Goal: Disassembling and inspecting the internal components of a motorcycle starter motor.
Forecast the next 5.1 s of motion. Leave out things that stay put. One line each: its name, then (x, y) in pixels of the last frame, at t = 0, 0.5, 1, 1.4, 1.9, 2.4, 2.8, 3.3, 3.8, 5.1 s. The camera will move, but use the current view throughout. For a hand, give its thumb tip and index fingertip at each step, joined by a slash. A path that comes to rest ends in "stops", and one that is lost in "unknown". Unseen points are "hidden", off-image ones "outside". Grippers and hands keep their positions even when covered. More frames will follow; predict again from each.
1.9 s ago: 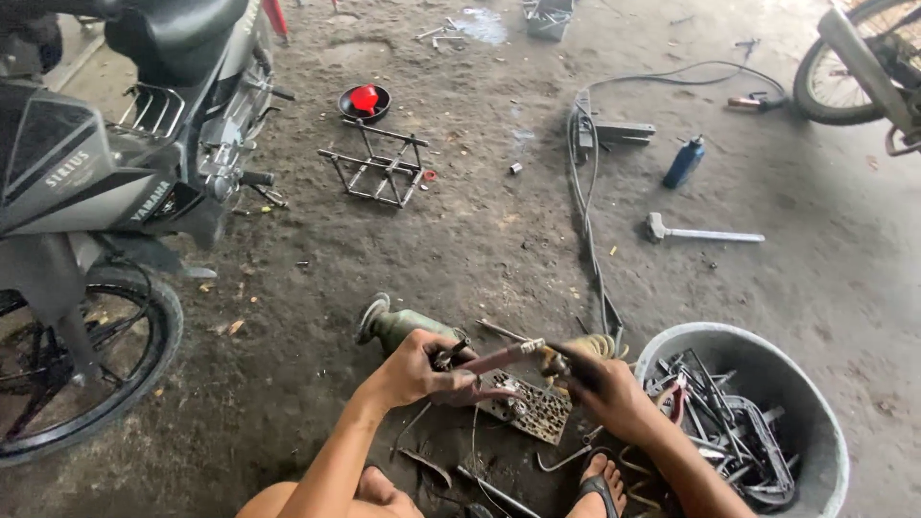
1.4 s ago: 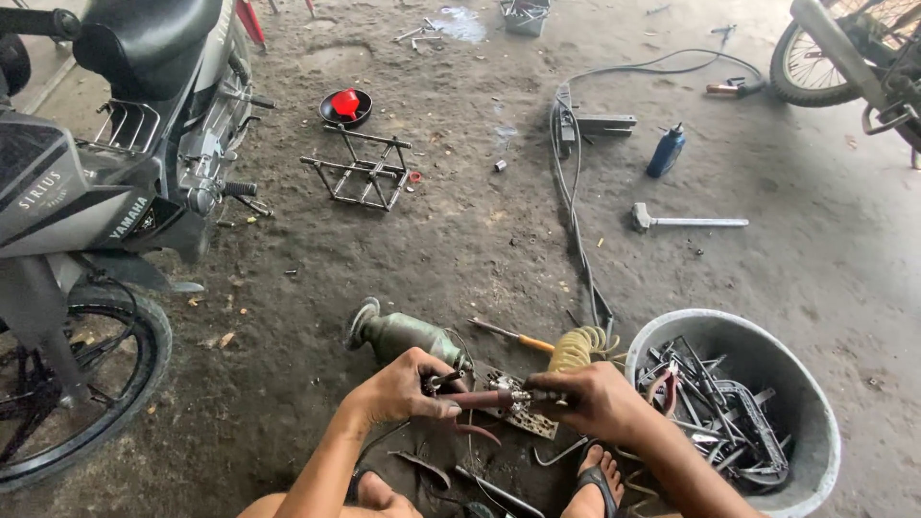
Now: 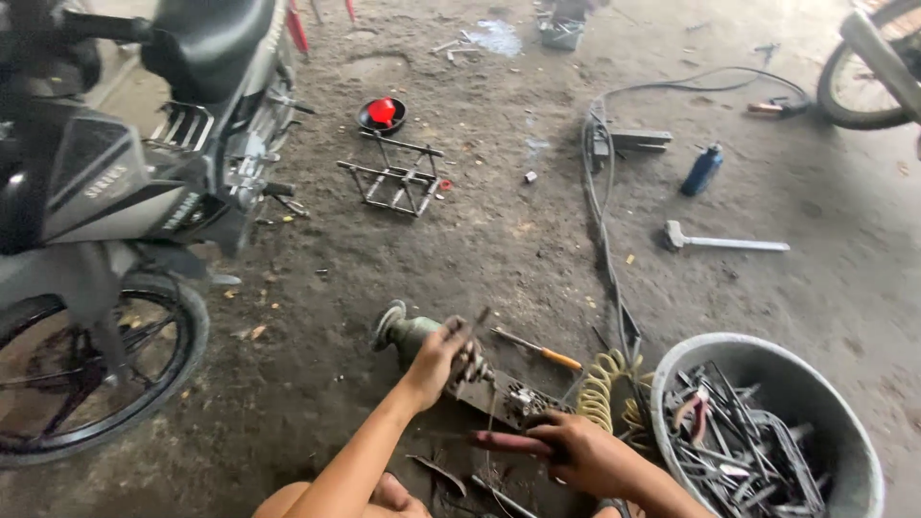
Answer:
red air blow gun: (511, 443) (539, 386) (532, 388) stops
starter motor armature with shaft: (469, 354) (437, 324) (441, 323) (443, 327) (448, 332) (448, 335) (448, 336) (449, 338) (448, 338) (453, 328)
left hand: (471, 330)/(475, 339) (433, 295)/(438, 307) (438, 295)/(446, 306) (440, 298)/(456, 299) (450, 302)/(458, 309) (452, 303)/(455, 305) (449, 302)/(457, 304) stops
right hand: (557, 471)/(530, 448) (574, 446)/(529, 382) (570, 436)/(526, 373) (569, 437)/(528, 375) (567, 436)/(524, 377) (569, 436)/(518, 371) (569, 439)/(524, 378) (563, 433)/(521, 372) (569, 440)/(525, 383) (569, 439)/(520, 373)

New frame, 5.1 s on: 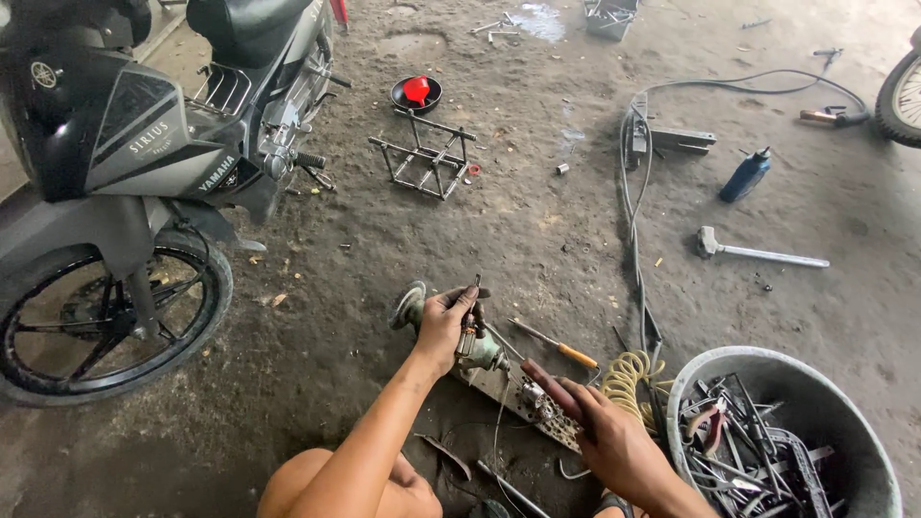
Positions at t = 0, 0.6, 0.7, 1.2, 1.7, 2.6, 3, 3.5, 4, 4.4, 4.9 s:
red air blow gun: (550, 387) (556, 383) (559, 376) (553, 388) (543, 400) (571, 366) (569, 356) (566, 360) (616, 341) (676, 376) (768, 429)
yellow coiled air hose: (626, 377) (628, 375) (627, 376) (631, 375) (625, 379) (659, 375) (662, 377) (610, 418) (632, 385) (694, 425) (733, 440)
starter motor armature with shaft: (473, 318) (476, 331) (477, 331) (476, 318) (452, 320) (502, 333) (490, 332) (492, 339) (496, 345) (493, 350) (539, 366)
left hand: (474, 291)/(484, 299) (481, 304)/(493, 291) (484, 309)/(496, 292) (479, 296)/(483, 302) (448, 280)/(462, 279) (534, 349)/(532, 339) (520, 337)/(518, 332) (525, 346)/(521, 337) (505, 308)/(510, 324) (499, 311)/(509, 326) (544, 340)/(546, 348)
right hand: (586, 440)/(541, 369) (584, 424)/(546, 359) (590, 426)/(549, 360) (592, 433)/(544, 363) (584, 441)/(537, 389) (574, 409)/(571, 392) (581, 383)/(578, 354) (593, 381)/(596, 395) (646, 384)/(641, 361) (721, 388)/(741, 385) (522, 401)/(532, 361)

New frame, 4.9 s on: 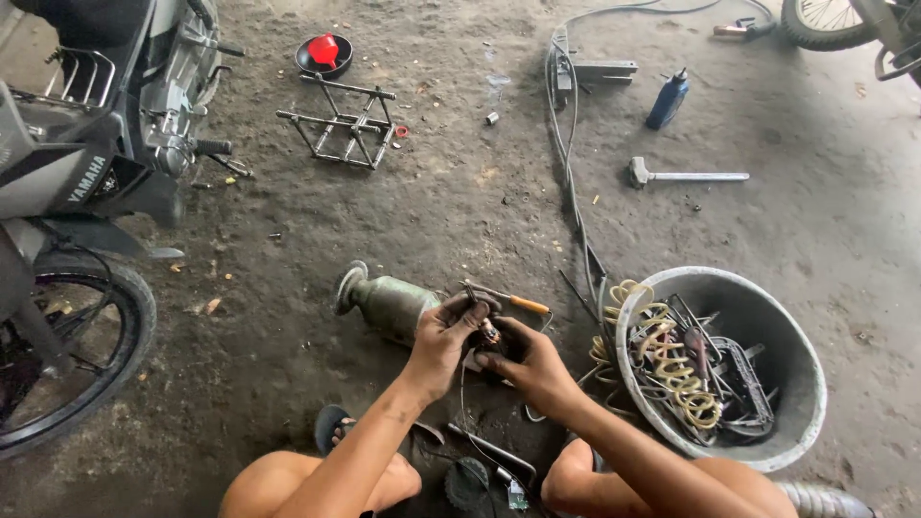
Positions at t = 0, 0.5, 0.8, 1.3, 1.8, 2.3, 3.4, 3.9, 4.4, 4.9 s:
starter motor armature with shaft: (485, 331) (494, 349) (495, 352) (512, 347) (517, 350) (518, 348) (513, 351) (513, 353) (554, 313) (609, 299)
left hand: (484, 304)/(488, 312) (484, 346)/(487, 329) (480, 340)/(483, 329) (463, 335)/(466, 318) (470, 348)/(471, 332) (466, 337)/(462, 320) (475, 343)/(471, 331) (476, 343)/(472, 328) (462, 389)/(464, 355) (459, 368)/(484, 345)
right hand: (473, 369)/(479, 326) (492, 380)/(486, 347) (500, 371)/(486, 354) (516, 368)/(507, 342) (520, 375)/(510, 347) (517, 378)/(513, 344) (514, 381)/(509, 346) (513, 380)/(508, 349) (521, 329)/(539, 308) (572, 299)/(581, 298)

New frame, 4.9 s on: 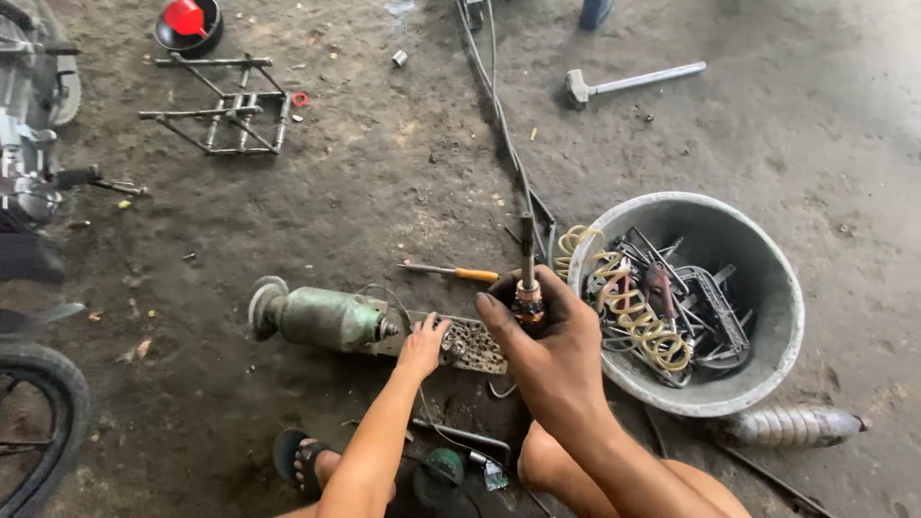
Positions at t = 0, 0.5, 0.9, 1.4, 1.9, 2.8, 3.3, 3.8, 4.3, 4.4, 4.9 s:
starter motor armature with shaft: (528, 299) (541, 265) (514, 284) (514, 333) (517, 331) hidden hidden (479, 354) stops
round starter motor brush housing with wire: (450, 345) (434, 339) (399, 352) (235, 432) (208, 429) outside outside (208, 502) (223, 500) (217, 501) outside
left hand: (427, 348)/(448, 319) (438, 352)/(436, 322) (428, 352)/(404, 317) (368, 408)/(324, 369) (346, 409)/(305, 375) (323, 460)/(296, 394) (343, 461)/(310, 404) (355, 448)/(312, 409) (346, 448)/(308, 411) (345, 448)/(307, 409) (343, 476)/(318, 409)
right hand: (483, 310)/(494, 306) (512, 270)/(523, 261) (501, 290)/(519, 284) (502, 340)/(520, 340) (505, 334)/(533, 335) (373, 421)/(355, 398) (367, 442)/(342, 424) (369, 445)/(348, 424) (358, 444)/(356, 428) (352, 446)/(350, 427) (376, 445)/(335, 437)

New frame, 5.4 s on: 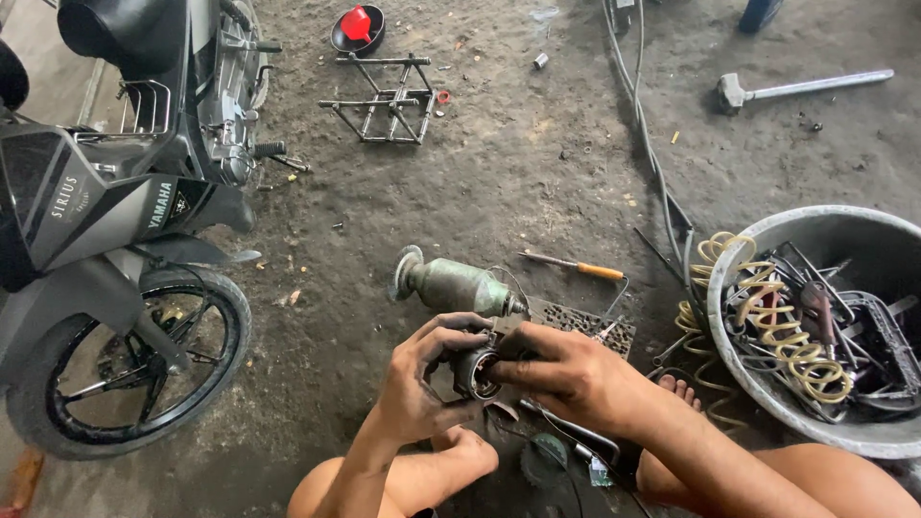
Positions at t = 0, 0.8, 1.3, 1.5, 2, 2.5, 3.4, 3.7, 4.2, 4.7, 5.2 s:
round starter motor brush housing with wire: (478, 373) (482, 377) (479, 360) (478, 356) (476, 347) (477, 346) (473, 350) (473, 356) (471, 363) (478, 352) (481, 358)
left hand: (492, 404)/(482, 344) (493, 412)/(488, 349) (493, 387)/(475, 341) (492, 377)/(473, 337) (490, 368)/(464, 334) (491, 367)/(464, 333) (495, 358)/(452, 335) (492, 360)/(467, 323) (492, 360)/(465, 339) (496, 371)/(477, 325) (498, 385)/(489, 334)
right hand: (515, 391)/(495, 374) (517, 401)/(497, 376) (506, 394)/(497, 361) (513, 387)/(495, 355) (516, 374)/(498, 342) (522, 373)/(497, 337) (503, 365)/(502, 326) (495, 365)/(489, 331) (501, 377)/(495, 342) (512, 363)/(501, 327) (506, 383)/(496, 355)

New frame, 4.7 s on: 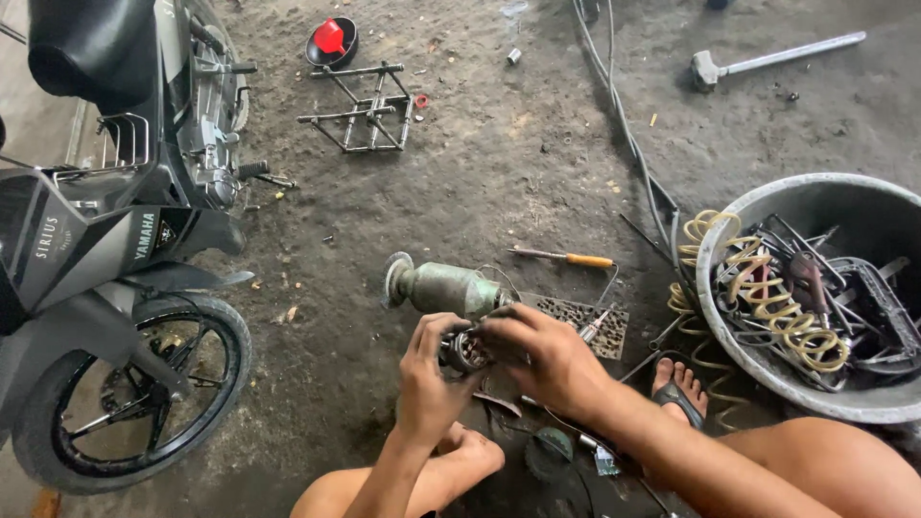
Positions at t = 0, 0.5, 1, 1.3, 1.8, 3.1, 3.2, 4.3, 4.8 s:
round starter motor brush housing with wire: (465, 350) (468, 356) (469, 355) (469, 355) (471, 349) (454, 337) (456, 338) (464, 329) (465, 328)
left hand: (485, 367)/(462, 323) (487, 381)/(474, 331) (490, 376)/(477, 329) (489, 374)/(477, 329) (484, 368)/(474, 325) (478, 363)/(445, 306) (478, 364)/(447, 305) (477, 357)/(456, 305) (483, 358)/(453, 296)
right hand: (499, 358)/(485, 324) (493, 379)/(481, 351) (493, 380)/(486, 354) (495, 386)/(487, 354) (500, 367)/(489, 343) (498, 356)/(475, 328) (497, 357)/(473, 328) (495, 355)/(485, 320) (494, 357)/(491, 334)

